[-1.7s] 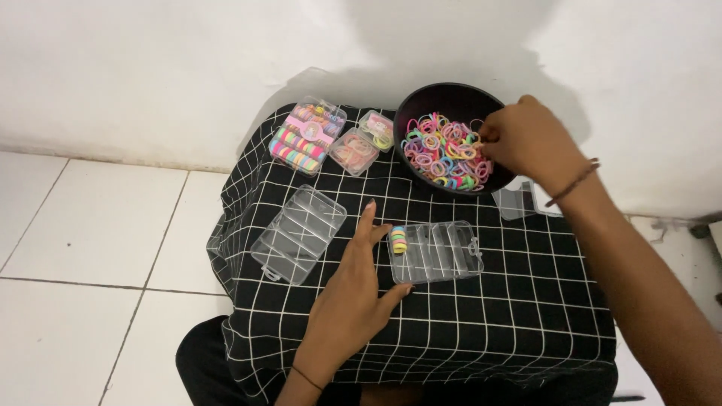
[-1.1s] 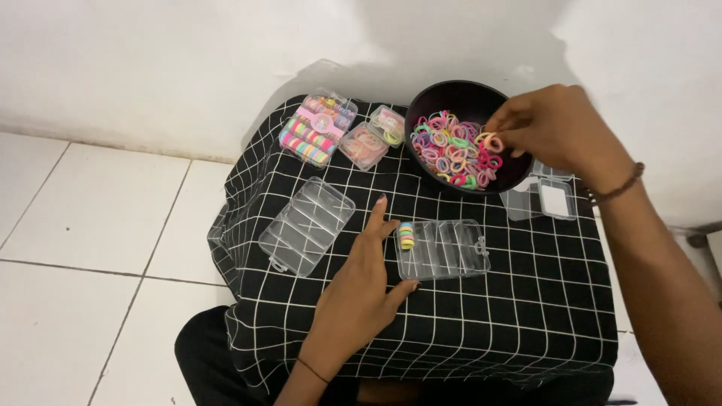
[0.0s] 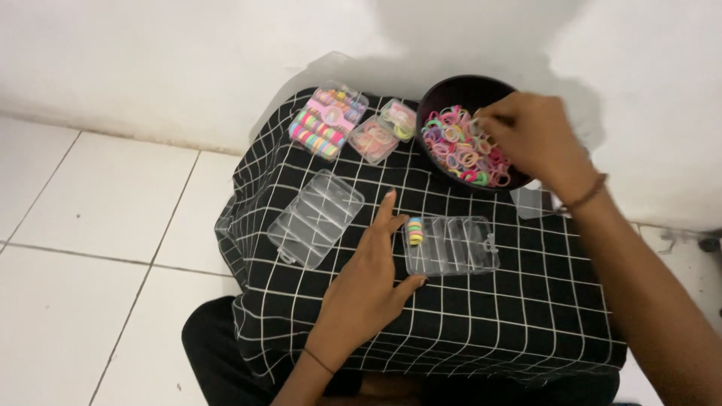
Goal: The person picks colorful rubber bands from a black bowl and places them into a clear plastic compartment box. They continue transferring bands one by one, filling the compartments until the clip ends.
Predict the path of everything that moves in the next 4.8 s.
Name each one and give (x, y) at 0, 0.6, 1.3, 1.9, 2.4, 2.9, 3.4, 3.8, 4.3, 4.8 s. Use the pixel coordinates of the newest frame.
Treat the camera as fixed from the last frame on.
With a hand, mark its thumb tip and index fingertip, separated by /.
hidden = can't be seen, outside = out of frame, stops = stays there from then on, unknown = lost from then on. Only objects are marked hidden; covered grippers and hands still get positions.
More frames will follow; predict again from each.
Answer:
mint green hair band: hidden (424, 248) (481, 239) (485, 244) (481, 246) (481, 245) (484, 258) (433, 248) hidden hidden
left hand: (424, 279)/(385, 193) (420, 261)/(409, 210) (423, 240)/(423, 239) (378, 251)/(398, 258) (388, 244)/(415, 249) (404, 247)/(415, 245) (477, 263)/(479, 255) (425, 246)/(422, 252) (387, 253)/(407, 258) (394, 261)/(417, 253)
right hand: (481, 122)/(475, 119) (435, 249)/(425, 240) (488, 244)/(487, 238) (491, 248)/(492, 243) (487, 251)/(487, 244) (486, 251)/(488, 244) (486, 264)/(487, 257) (493, 252)/(490, 247) stops

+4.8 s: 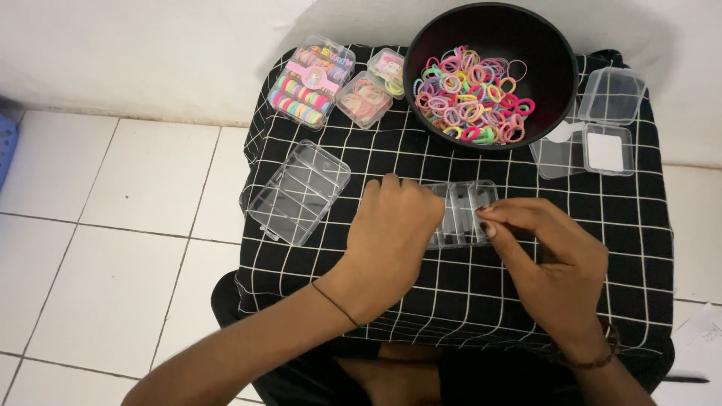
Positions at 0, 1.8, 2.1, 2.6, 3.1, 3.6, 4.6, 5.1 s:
hot pink hair band: (525, 106) (525, 106) (525, 106) (521, 110) (431, 169) (395, 223) stops
left hand: (390, 233)/(413, 224) (387, 208)/(390, 163) (383, 208)/(391, 165) (379, 207)/(378, 163) (366, 205)/(375, 164) stops

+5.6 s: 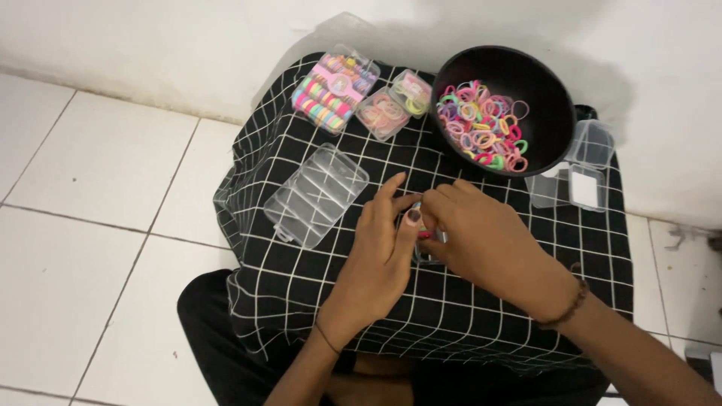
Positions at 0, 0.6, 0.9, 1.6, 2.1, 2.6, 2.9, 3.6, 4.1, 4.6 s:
hot pink hair band: hidden (515, 127) (514, 125) (426, 241) stops
right hand: (427, 246)/(435, 229) (528, 121)/(510, 122) (527, 124)/(519, 123) (438, 240)/(441, 239) (436, 236)/(446, 241) (432, 238)/(446, 240) (434, 234)/(447, 239) (430, 237)/(444, 238) (425, 231)/(440, 233) (430, 246)/(442, 236)

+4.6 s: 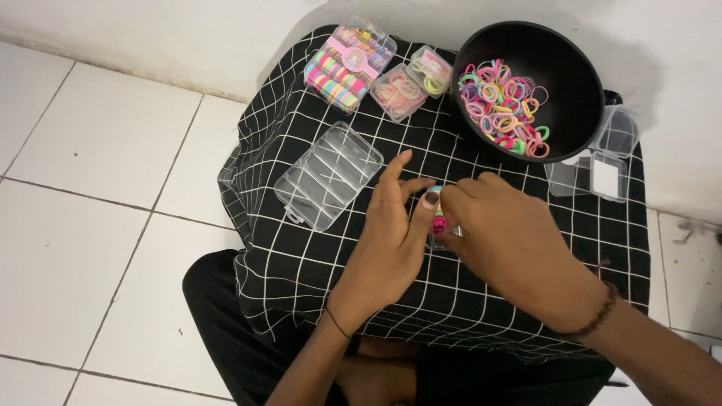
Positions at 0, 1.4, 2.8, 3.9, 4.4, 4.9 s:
light green hair band: hidden hidden (495, 154) hidden (439, 231) (439, 231)
right hand: (444, 233)/(458, 223) (550, 126)/(550, 134) (515, 149)/(515, 148) (440, 229)/(448, 226) (451, 231)/(453, 218) (570, 120)/(574, 77)

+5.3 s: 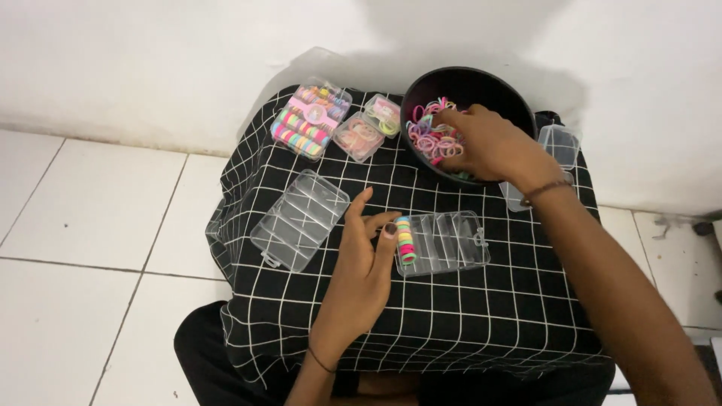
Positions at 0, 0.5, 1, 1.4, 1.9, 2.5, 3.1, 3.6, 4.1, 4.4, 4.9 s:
pale orange hair band: hidden hidden (444, 144) (452, 134) (409, 258) stops
light blue hair band: hidden hidden hidden hidden hidden hidden hidden hidden (448, 122) (432, 206) (411, 266)
right hand: (443, 164)/(435, 124) (485, 124)/(474, 99) (449, 147)/(444, 143) (456, 135)/(452, 121) (413, 256)/(416, 254) (411, 260)/(415, 260) (432, 241)/(428, 243) (479, 114)/(468, 110) (454, 125)/(453, 122) (442, 200)/(441, 199) (415, 267)/(421, 263)

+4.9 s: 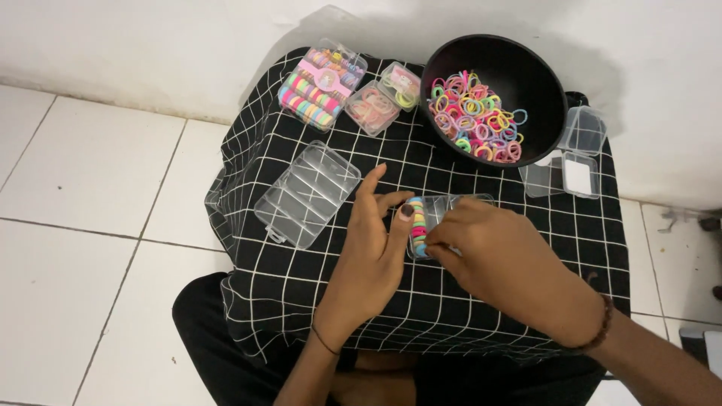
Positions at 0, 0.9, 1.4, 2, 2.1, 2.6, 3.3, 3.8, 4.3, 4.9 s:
light blue hair band: (422, 250) (417, 251) (420, 251) (423, 251) (418, 250) (418, 249) (418, 250) (415, 246) (457, 231) (499, 255)
left hand: (407, 209)/(384, 167) (412, 211)/(383, 167) (413, 209)/(384, 166) (414, 210)/(386, 167) (414, 210)/(386, 166) (415, 211)/(385, 166) (415, 213)/(386, 167) (415, 212)/(385, 166) (414, 215)/(402, 171) (420, 244)/(443, 204)
right hand: (427, 252)/(433, 247) (426, 243)/(440, 250) (427, 245)/(442, 248) (433, 248)/(425, 239) (427, 259)/(427, 246) (424, 253)/(426, 245) (421, 251)/(428, 236) (422, 239)/(428, 230) (461, 231)/(468, 221) (509, 247)/(513, 247)

